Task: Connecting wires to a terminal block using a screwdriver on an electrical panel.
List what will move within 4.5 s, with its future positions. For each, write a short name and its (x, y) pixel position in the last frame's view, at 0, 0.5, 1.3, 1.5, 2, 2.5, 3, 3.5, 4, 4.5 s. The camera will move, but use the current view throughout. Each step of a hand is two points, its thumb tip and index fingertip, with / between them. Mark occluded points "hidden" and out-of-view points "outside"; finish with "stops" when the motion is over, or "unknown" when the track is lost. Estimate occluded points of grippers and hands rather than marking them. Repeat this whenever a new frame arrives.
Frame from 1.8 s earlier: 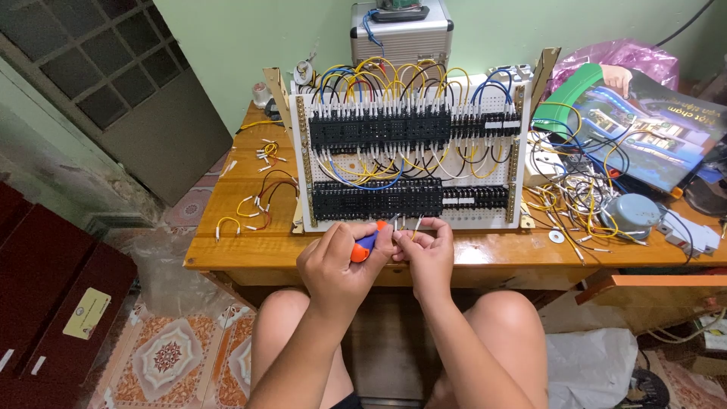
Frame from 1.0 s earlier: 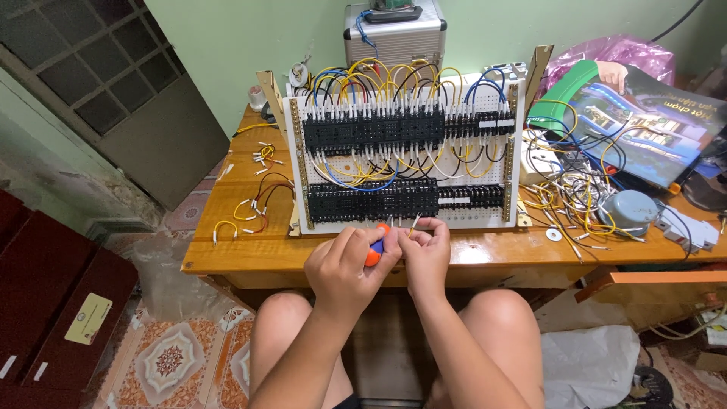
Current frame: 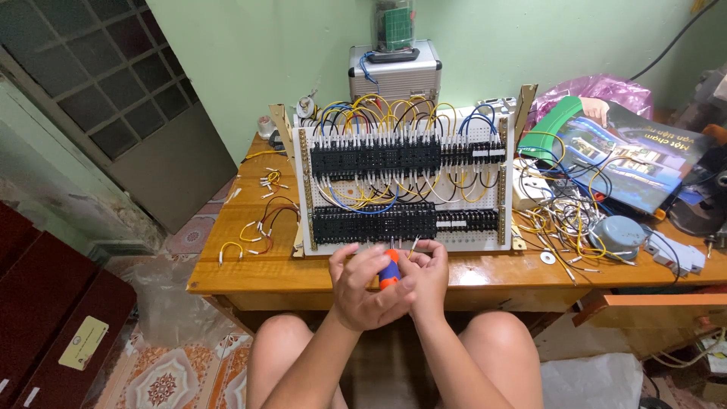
orange and blue stubby screwdriver: (390, 270) (392, 272) (383, 272) (384, 273) (384, 270) (382, 270) (381, 268) (383, 274) (397, 258) (425, 272)
left hand: (410, 296)/(414, 281) (402, 286)/(415, 286) (390, 286)/(405, 275) (391, 281)/(408, 289) (391, 285)/(400, 283) (392, 281)/(401, 282) (389, 280)/(398, 278) (394, 280)/(405, 277) (411, 270)/(417, 261) (440, 282)/(451, 287)
right hand: (396, 252)/(418, 245) (400, 254)/(418, 245) (396, 254)/(419, 243) (396, 255)/(418, 243) (399, 255)/(419, 244) (397, 257)/(418, 244) (398, 254)/(418, 243) (410, 253)/(416, 249) (409, 252)/(412, 249) (417, 254)/(410, 247)

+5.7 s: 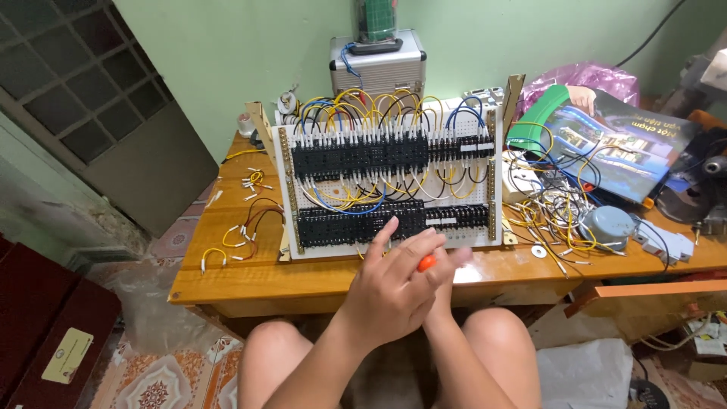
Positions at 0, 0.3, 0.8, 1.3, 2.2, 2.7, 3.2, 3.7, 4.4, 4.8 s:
orange and blue stubby screwdriver: (424, 260) (412, 266) (414, 275) (400, 270) (422, 256) (426, 266) (419, 254) (414, 264) (411, 291) (407, 291)
left hand: (433, 274)/(463, 254) (420, 278)/(441, 274) (423, 294)/(439, 266) (392, 301)/(345, 205) (411, 271)/(423, 261) (428, 281)/(430, 236) (423, 316)/(397, 219) (422, 282)/(440, 255) (425, 298)/(436, 291) (435, 285)/(448, 292)
right hand: (415, 250)/(416, 254) (413, 256)/(409, 247) (421, 255)/(430, 268) (421, 285)/(417, 232) (404, 259)/(422, 245) (459, 257)/(432, 190) (464, 315)/(445, 236) (455, 293)/(445, 214) (567, 212)/(565, 205) (533, 211)/(529, 211)

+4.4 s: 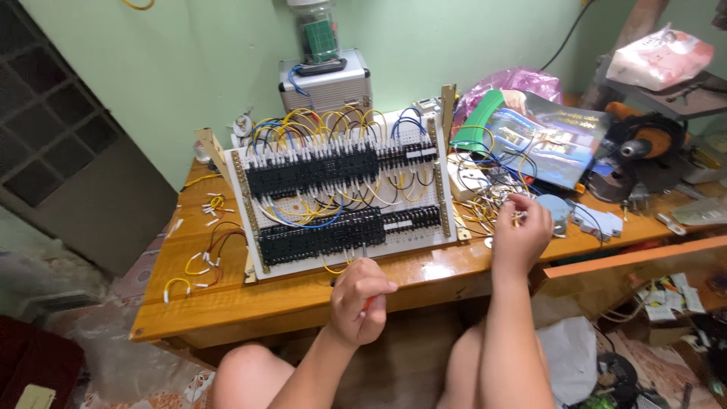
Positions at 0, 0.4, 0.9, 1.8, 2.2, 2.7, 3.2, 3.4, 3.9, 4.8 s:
orange and blue stubby screwdriver: (368, 295) (364, 296) (359, 298) (309, 274) (311, 277) (313, 278) (344, 270) (334, 252) (339, 261) (348, 276)
short yellow wire with white ends: hidden hidden (479, 202) (359, 265) (364, 266) (375, 261) (377, 263) (368, 264) (365, 260) (401, 279)
left hand: (381, 300)/(393, 292) (391, 287)/(403, 292) (375, 297)/(386, 297) (313, 274)/(319, 265) (315, 275)/(322, 268) (318, 276)/(326, 269) (356, 271)/(371, 268) (362, 272)/(359, 236) (344, 279)/(340, 232) (353, 269)/(352, 250)
right hand: (512, 206)/(509, 199) (486, 208)/(482, 208) (478, 206)/(483, 198) (361, 271)/(357, 270) (362, 267)/(358, 270) (384, 257)/(386, 251) (376, 261)/(393, 243) (374, 267)/(371, 257) (362, 266)/(362, 261) (399, 264)/(387, 263)

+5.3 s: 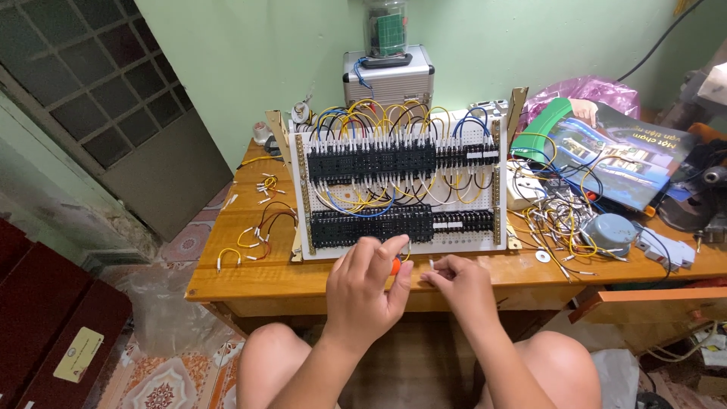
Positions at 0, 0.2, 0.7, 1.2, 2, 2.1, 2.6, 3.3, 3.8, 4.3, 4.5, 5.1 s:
orange and blue stubby screwdriver: (396, 265) (401, 269) (394, 270) (402, 274) (387, 255) (381, 254) (370, 253) (371, 252) (371, 253) (374, 254) (378, 255) hidden
short yellow wire with white ends: (425, 281) (413, 270) (410, 268) (411, 267) (403, 256) (402, 256) (398, 254) (397, 250) (396, 251) (399, 254) hidden hidden
left hand: (406, 264)/(402, 240) (402, 276)/(408, 241) (401, 271)/(401, 239) (416, 274)/(411, 241) (399, 259)/(396, 241) (391, 259)/(386, 240) (380, 257)/(372, 239) (380, 256)/(372, 240) (379, 256)/(374, 240) (383, 256)/(378, 240) (387, 255)/(383, 240) (401, 274)/(414, 241)
right hand: (424, 276)/(435, 273) (413, 271)/(419, 270) (407, 265)/(406, 261) (404, 265)/(405, 273) (402, 257)/(401, 257) (399, 257)/(398, 258) (398, 252)/(398, 258) (391, 249)/(396, 260) (392, 253)/(394, 255) (391, 251)/(394, 251) (392, 252)/(395, 252) (409, 247)/(409, 241)

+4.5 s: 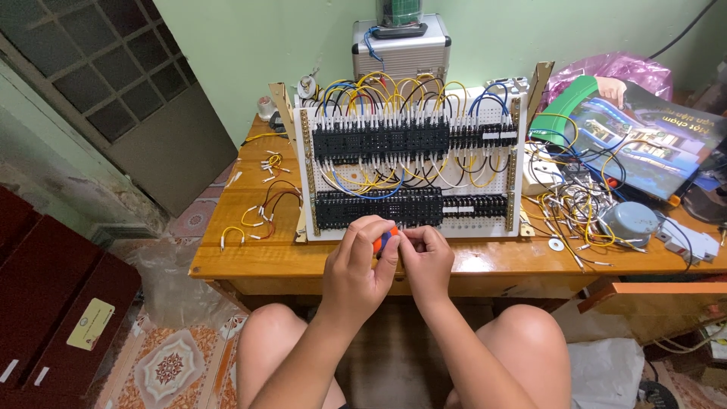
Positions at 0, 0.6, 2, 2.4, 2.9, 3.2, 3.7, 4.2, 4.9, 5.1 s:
orange and blue stubby screwdriver: (385, 239) hidden (415, 250) (404, 249) (388, 247) (381, 250) (416, 256) stops
left hand: (395, 239)/(391, 223) (409, 260)/(424, 225) (434, 277)/(423, 267) (409, 262)/(427, 249) (378, 300)/(344, 208) (357, 270)/(314, 183) (441, 261)/(433, 239) (414, 256)/(428, 235) (418, 258)/(432, 241) (413, 258)/(429, 242)
right hand: (399, 235)/(402, 235) (417, 231)/(417, 225) (422, 266)/(435, 259) (478, 230)/(465, 193) (397, 284)/(401, 227) (379, 308)/(384, 269) (413, 253)/(435, 259) (442, 225)/(452, 213) (409, 255)/(421, 258) (417, 251)/(425, 250)

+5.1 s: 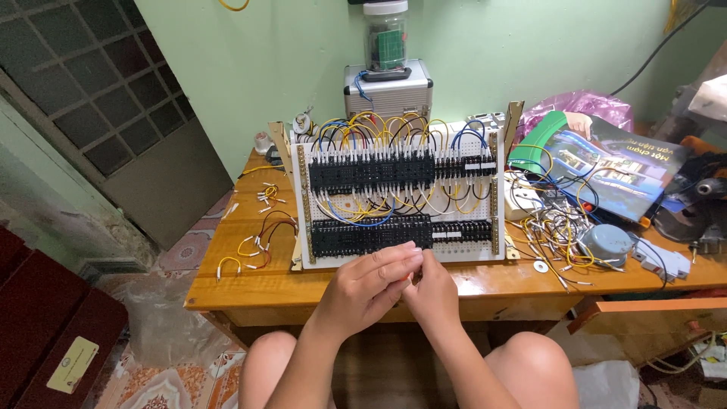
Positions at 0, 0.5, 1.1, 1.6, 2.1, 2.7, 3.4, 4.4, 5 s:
orange and blue stubby screwdriver: (409, 277) (408, 275) (408, 273) (404, 270) (400, 261) (401, 264) (393, 265) (409, 260) (419, 266)
left hand: (404, 278)/(418, 263) (406, 278)/(419, 265) (417, 287)/(427, 275) (416, 283)/(427, 276) (408, 275)/(420, 263) (411, 277)/(423, 266) (407, 280)/(409, 266) (422, 277)/(424, 264) (431, 281)/(438, 270)
right hand: (408, 275)/(416, 274) (424, 268)/(425, 272) (421, 271)/(419, 253) (418, 259)/(433, 245) (417, 260)/(423, 254) (420, 259)/(426, 254) (421, 258)/(424, 253) (420, 259)/(424, 251) (423, 254)/(436, 247)

